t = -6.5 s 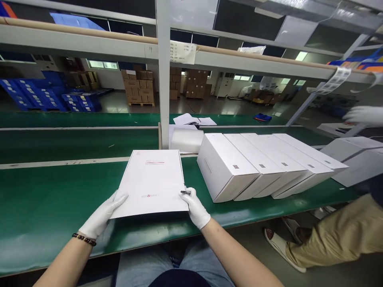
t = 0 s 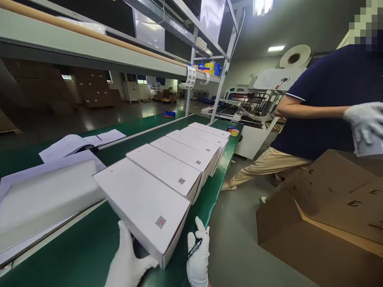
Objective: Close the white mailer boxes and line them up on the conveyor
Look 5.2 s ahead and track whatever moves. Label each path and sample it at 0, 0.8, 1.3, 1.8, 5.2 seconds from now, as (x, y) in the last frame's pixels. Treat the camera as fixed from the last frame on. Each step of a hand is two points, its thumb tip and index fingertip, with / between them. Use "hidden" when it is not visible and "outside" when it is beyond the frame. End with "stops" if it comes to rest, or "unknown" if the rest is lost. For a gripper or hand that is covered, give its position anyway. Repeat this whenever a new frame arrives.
white mailer box: (144, 207) (182, 165) stops
black marker pen: (192, 251) (196, 251) (73, 196) (70, 194) hidden
left hand: (151, 249)/(122, 218) (174, 203)/(172, 193) unknown
right hand: (192, 234)/(193, 238) (182, 226)/(178, 216) (63, 198)/(74, 191) (71, 183)/(75, 176) unknown

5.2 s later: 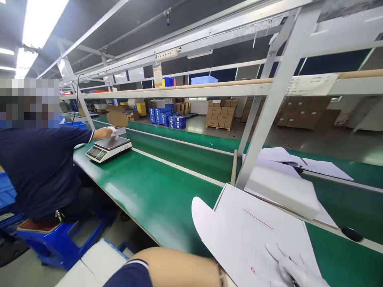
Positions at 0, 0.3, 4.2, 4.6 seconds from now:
white mailer box: hidden (263, 251) (244, 241) (243, 238)
black marker pen: hidden outside (310, 182) (311, 180)

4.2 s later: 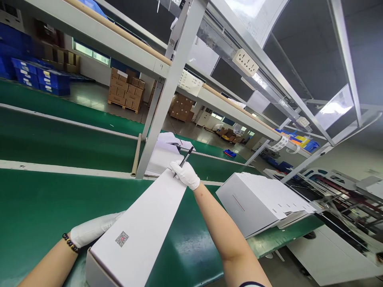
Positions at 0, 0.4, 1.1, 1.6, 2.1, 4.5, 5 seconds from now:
white mailer box: (138, 235) (138, 233) (237, 209) (245, 210) stops
black marker pen: (184, 160) (185, 159) (186, 187) (187, 205) (174, 169) (162, 217) (173, 216)
white foam sheet: (160, 159) (160, 159) (160, 159) (160, 159) (166, 162) (151, 175) (165, 180)

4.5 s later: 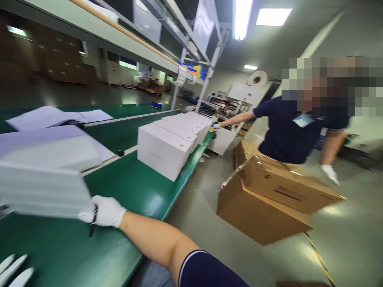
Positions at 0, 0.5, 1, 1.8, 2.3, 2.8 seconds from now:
black marker pen: (93, 221) (105, 210) (103, 219) (124, 250) (108, 276) outside
white foam sheet: (42, 191) (56, 188) (55, 187) outside hidden outside
right hand: (80, 220)/(89, 209) (87, 210)/(87, 202) (78, 216)/(87, 209) (95, 235)/(108, 235) (86, 250)/(68, 258) outside

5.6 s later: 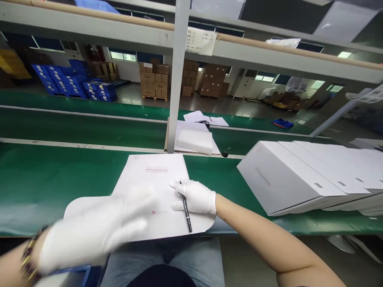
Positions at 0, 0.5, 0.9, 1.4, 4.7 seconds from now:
white mailer box: (153, 195) (163, 177) (166, 162) (164, 173) (164, 188)
black marker pen: (186, 211) (181, 191) (177, 183) (196, 188) (217, 141)
right hand: (172, 209)/(173, 191) (176, 199)/(176, 177) (173, 184)/(177, 170) (190, 186)/(195, 189) (201, 144)/(206, 155)

